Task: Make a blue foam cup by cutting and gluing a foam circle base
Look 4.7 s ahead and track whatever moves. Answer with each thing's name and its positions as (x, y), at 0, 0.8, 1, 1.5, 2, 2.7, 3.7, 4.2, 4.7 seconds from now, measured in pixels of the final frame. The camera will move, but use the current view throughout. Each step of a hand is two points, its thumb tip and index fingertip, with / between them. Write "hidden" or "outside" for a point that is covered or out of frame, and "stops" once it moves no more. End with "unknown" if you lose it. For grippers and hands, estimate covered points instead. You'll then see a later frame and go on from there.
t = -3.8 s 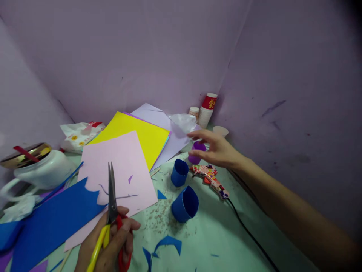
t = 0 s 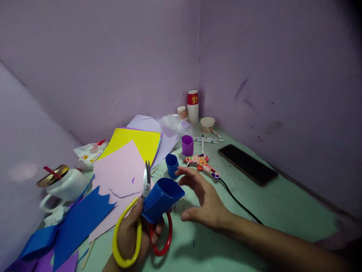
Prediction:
scissors with red and yellow handles: (145, 196) (144, 196) (138, 202) (130, 213) (151, 201) (149, 206) (158, 211) (157, 213) (156, 215)
tall blue foam cup: (162, 199) (177, 198) (178, 196) (181, 195) (180, 208) (182, 209) (184, 210) (183, 213) (183, 213)
left hand: (146, 196)/(159, 206) (152, 197)/(158, 201) (152, 204)/(147, 197) (146, 215)/(139, 205) (155, 196)/(161, 197) (160, 207)/(160, 204) (155, 237)/(157, 203) unknown
right hand: (180, 222)/(179, 170) (171, 226)/(165, 187) (170, 216)/(167, 183) (176, 209)/(171, 177) (182, 232)/(171, 197) (184, 208)/(171, 186) (192, 237)/(176, 175) (188, 243)/(174, 176) (189, 242)/(175, 175)

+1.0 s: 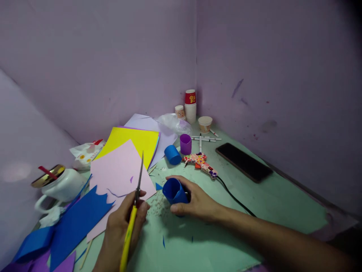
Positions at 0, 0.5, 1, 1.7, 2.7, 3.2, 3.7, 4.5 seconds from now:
scissors with red and yellow handles: (136, 200) (128, 212) (149, 199) (148, 204) (156, 210) (155, 211) (154, 213) (142, 208)
tall blue foam cup: (176, 193) (178, 193) (177, 206) (178, 207) (180, 207) (179, 210) (180, 210) (178, 205)
left hand: (151, 202)/(145, 195) (144, 213)/(137, 204) (154, 194)/(160, 195) (158, 205)/(158, 202) (153, 235)/(155, 202) unknown
right hand: (169, 214)/(166, 181) (175, 206)/(169, 175) (180, 229)/(169, 194) (182, 205)/(169, 184) (190, 232)/(174, 173) (186, 238)/(172, 174) (187, 238)/(173, 173) (187, 233)/(171, 173)

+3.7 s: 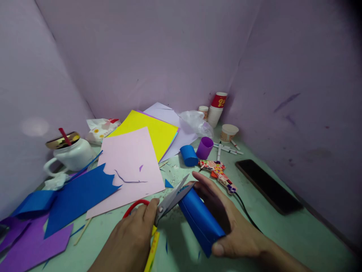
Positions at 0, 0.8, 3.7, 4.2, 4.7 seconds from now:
scissors with red and yellow handles: (162, 210) (153, 202) hidden (162, 210) hidden
tall blue foam cup: (201, 220) (200, 213) stops
left hand: (150, 228)/(160, 202) (154, 217)/(159, 194) unknown
right hand: (214, 259)/(194, 175) (212, 252)/(193, 174) (196, 267)/(190, 178) (195, 262)/(188, 178) (199, 257)/(189, 177)

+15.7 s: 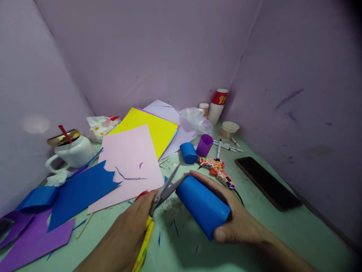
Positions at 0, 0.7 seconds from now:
scissors with red and yellow handles: (157, 200) (149, 199)
tall blue foam cup: (203, 206) (211, 214)
left hand: (149, 223)/(159, 189) (136, 222)/(148, 196)
right hand: (214, 245)/(190, 174) (222, 239)/(198, 190)

